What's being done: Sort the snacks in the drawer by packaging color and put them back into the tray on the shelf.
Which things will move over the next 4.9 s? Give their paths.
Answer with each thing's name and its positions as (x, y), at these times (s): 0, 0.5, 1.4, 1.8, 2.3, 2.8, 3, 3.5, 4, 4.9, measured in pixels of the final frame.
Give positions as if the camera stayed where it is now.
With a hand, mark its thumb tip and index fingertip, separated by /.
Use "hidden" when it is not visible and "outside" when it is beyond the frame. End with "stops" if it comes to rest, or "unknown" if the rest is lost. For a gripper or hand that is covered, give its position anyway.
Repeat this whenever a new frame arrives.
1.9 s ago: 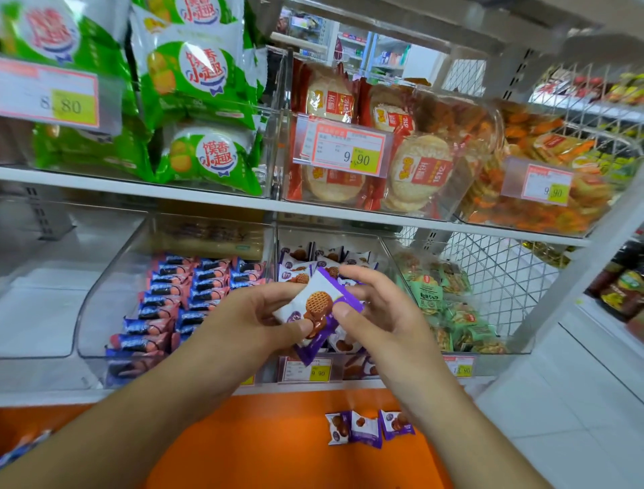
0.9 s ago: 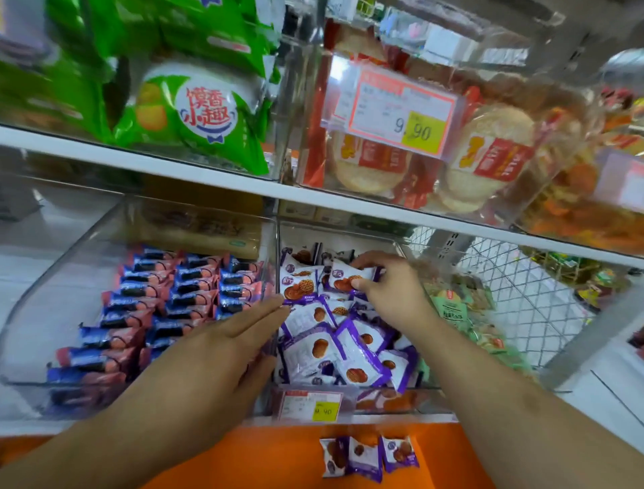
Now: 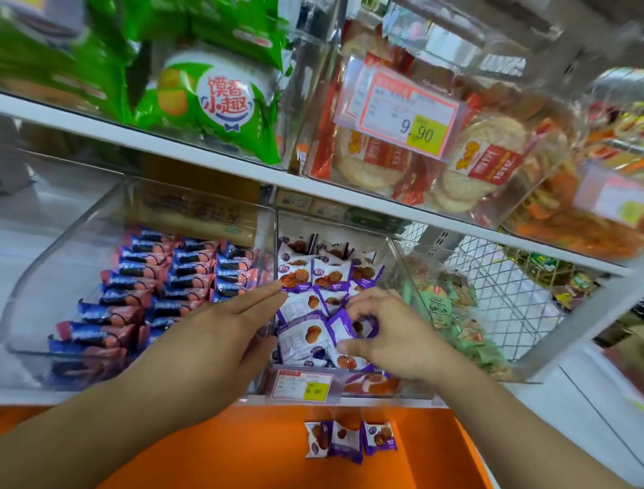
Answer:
purple and white cookie packet: (345, 343) (325, 329) (383, 292) (384, 277) (390, 280) hidden hidden hidden hidden hidden
purple and white cookie packet: hidden hidden (391, 320) (391, 320) (391, 320) (394, 328) (392, 302) (378, 293) (397, 296) hidden
purple and white cookie packet: hidden hidden (354, 328) (354, 328) (354, 328) (354, 328) (354, 328) (354, 328) (358, 329) (406, 295)
left hand: (284, 335)/(298, 276) (318, 314)/(313, 324) (370, 296)/(377, 276) (373, 280)/(373, 267) (379, 274)/(382, 263) (391, 323)/(400, 296) (391, 299)/(387, 284) (372, 290)/(367, 279) (384, 321)/(392, 311) (394, 293)/(403, 279)
right hand: (334, 348)/(349, 332) (317, 352)/(314, 312) (432, 331)/(432, 288) (431, 343)/(429, 296) (432, 343)/(429, 297) (434, 343)/(429, 298) (433, 343)/(429, 296) (431, 342)/(430, 296) (431, 343)/(427, 298) (414, 303)/(428, 280)

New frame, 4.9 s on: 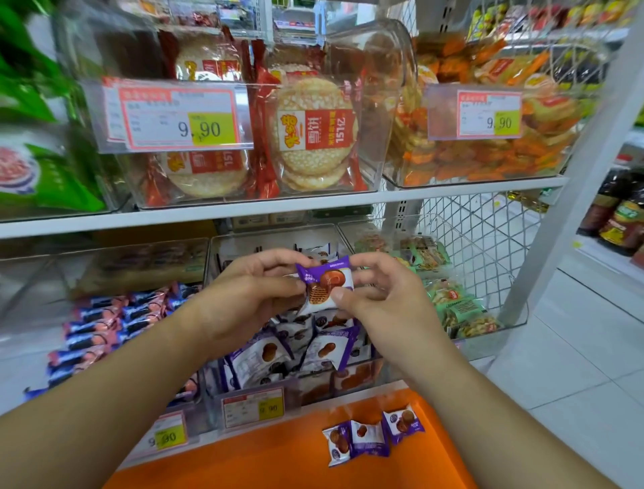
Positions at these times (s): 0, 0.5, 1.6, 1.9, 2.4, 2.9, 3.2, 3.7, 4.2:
purple and white cookie packet: (325, 284) (326, 289) (337, 297) (335, 296) (329, 292) hidden hidden hidden hidden
purple and white cookie packet: (328, 350) (328, 350) (328, 350) (328, 350) (333, 329) (328, 309) (336, 305) (341, 316) hidden
left hand: (306, 288)/(315, 270) (320, 290)/(315, 272) (335, 292)/(332, 288) (330, 291)/(336, 279) (341, 339)/(344, 324) (329, 317)/(328, 297) (333, 314)/(331, 293) (340, 315)/(343, 298) (211, 358)/(224, 310)
right hand: (334, 290)/(343, 262) (331, 298)/(343, 278) (380, 305)/(372, 271) (383, 306)/(372, 279) (381, 306)/(372, 274) (332, 311)/(334, 288) (377, 302)/(371, 273) (375, 305)/(370, 275) (276, 346)/(262, 320)

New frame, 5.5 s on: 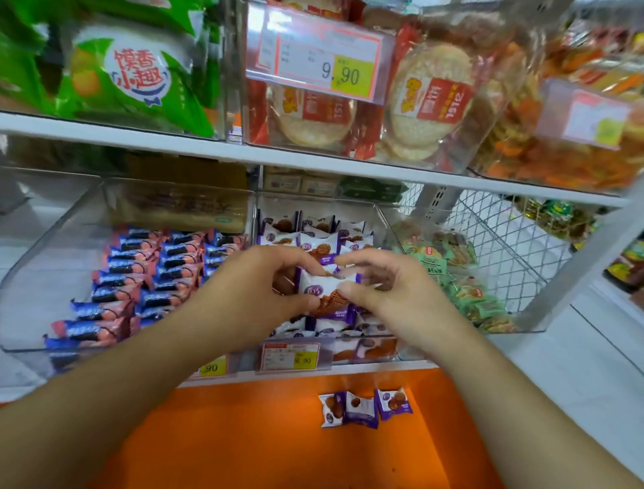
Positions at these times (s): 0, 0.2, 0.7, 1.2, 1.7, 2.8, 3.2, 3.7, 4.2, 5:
purple and white cookie packet: (328, 295) (358, 289) (379, 306) stops
purple and white cookie packet: (289, 282) (289, 282) (289, 282) (289, 282) (279, 284) (299, 264) (280, 269) (281, 257) stops
left hand: (320, 299)/(326, 273) (355, 291)/(357, 272) (379, 306)/(380, 289) (271, 283)/(278, 241) (261, 293)/(269, 243) (260, 282)/(257, 241) (258, 281)/(257, 239) (260, 293)/(262, 245) outside/(347, 476) outside
right hand: (342, 282)/(336, 257) (411, 274)/(402, 241) (419, 292)/(406, 258) (371, 284)/(356, 248) (292, 297)/(274, 270) (299, 267)/(302, 252) (282, 270)/(278, 260) (304, 282)/(301, 255) outside/(394, 471) outside

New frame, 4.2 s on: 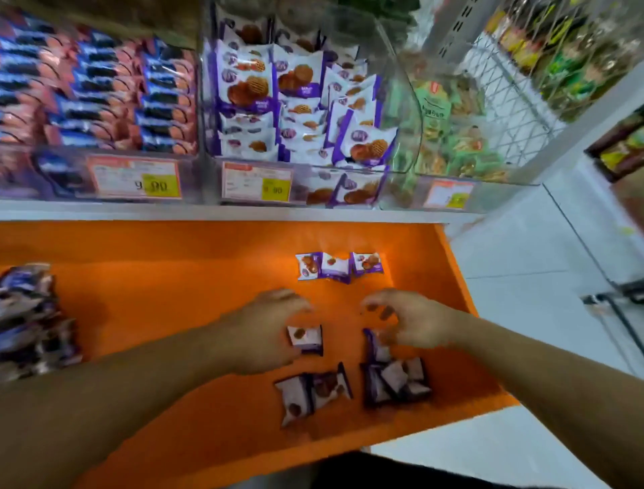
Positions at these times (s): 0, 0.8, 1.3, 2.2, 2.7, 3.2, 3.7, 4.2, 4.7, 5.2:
purple and white cookie packet: (305, 338) (307, 372) (274, 308) (238, 79) (246, 87) (228, 40) outside (190, 46) (188, 40) outside
purple and white cookie packet: (294, 398) (297, 409) (272, 348) (241, 115) (245, 118) (247, 121) stops
purple and white cookie packet: (377, 345) (373, 363) (353, 307) (312, 20) (297, 28) outside outside outside (285, 55) hidden
purple and white cookie packet: (401, 375) (404, 390) (370, 335) (318, 118) (307, 121) (302, 124) (297, 127) stops
left hand: (305, 353)/(318, 306) (300, 411)/(316, 364) (280, 356)/(293, 303) (236, 106)/(259, 18) (234, 141)/(262, 70) (250, 54)/outside outside (207, 51)/outside (208, 45)/outside outside
right hand: (382, 339)/(362, 307) (384, 396)/(366, 367) (355, 344)/(339, 311) (291, 121)/(303, 44) (284, 118)/(286, 24) (313, 71)/outside (318, 54)/outside (309, 34)/outside (291, 82)/(295, 55) (241, 55)/outside

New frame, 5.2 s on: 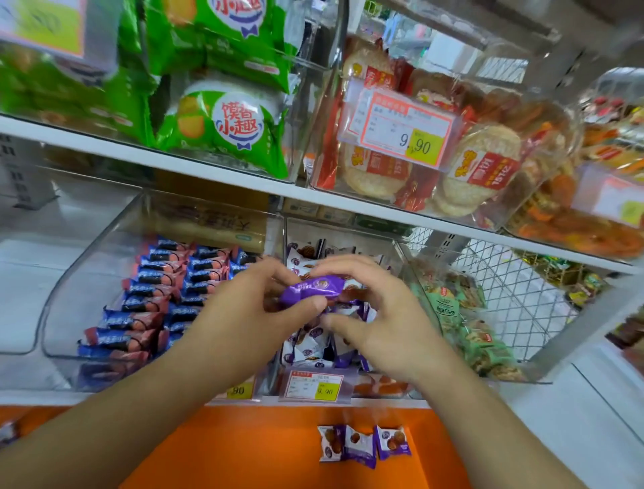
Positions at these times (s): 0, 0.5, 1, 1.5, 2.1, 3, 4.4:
purple and white cookie packet: (314, 290) (347, 290) (338, 292) (344, 301) stops
purple and white cookie packet: (346, 340) (346, 340) (346, 340) (346, 340) (346, 340) (346, 340) (374, 319)
purple and white cookie packet: (370, 350) (370, 350) (370, 350) (370, 350) (402, 337) (400, 348) (401, 361)
left hand: (322, 298)/(306, 291) (317, 300)/(324, 279) (295, 319)/(299, 274) (299, 319)/(300, 276) (309, 320)/(318, 291) (298, 331)/(301, 279) (299, 322)/(301, 282)
right hand: (325, 319)/(313, 276) (359, 286)/(368, 267) (347, 293)/(339, 284) (361, 305)/(361, 302) (414, 341)/(421, 313) (407, 351)/(406, 339) (385, 319)/(387, 323)

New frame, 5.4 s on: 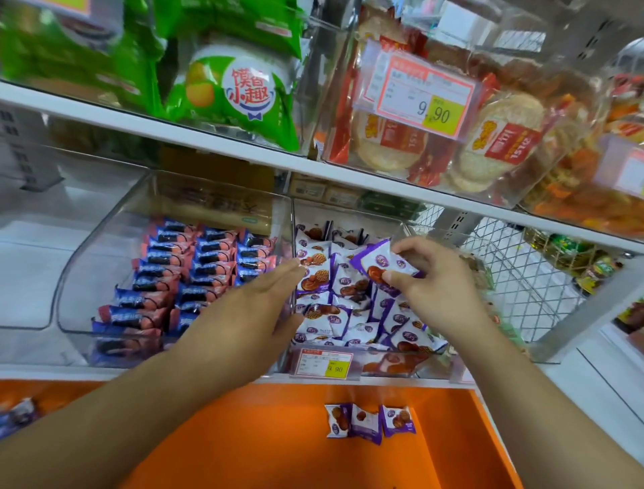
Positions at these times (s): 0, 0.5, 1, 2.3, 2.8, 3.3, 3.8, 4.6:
purple and white cookie packet: (323, 320) (323, 320) (325, 321) (354, 301) (359, 316) (365, 319) stops
purple and white cookie packet: (384, 267) (355, 298) hidden hidden hidden hidden hidden hidden
purple and white cookie packet: (338, 420) (338, 420) (338, 420) (338, 420) (338, 420) (338, 420) (338, 420) (299, 463)
purple and white cookie packet: (366, 422) (366, 422) (366, 422) (366, 422) (366, 422) (366, 422) (366, 422) (344, 457)
purple and white cookie packet: (397, 419) (397, 419) (397, 419) (397, 419) (397, 419) (397, 419) (397, 419) (367, 455)
left hand: (310, 308)/(310, 251) (306, 306)/(308, 247) (305, 306)/(308, 249) (305, 308)/(309, 250) (306, 308)/(310, 251) (314, 325)/(321, 267) outside/(356, 447) (309, 484)/(305, 447)
right hand: (383, 272)/(387, 254) (354, 298)/(353, 288) (323, 325)/(317, 285) (347, 315)/(357, 284) (362, 312)/(371, 301) (374, 323)/(373, 299) (398, 474)/(381, 426) (353, 474)/(353, 450)

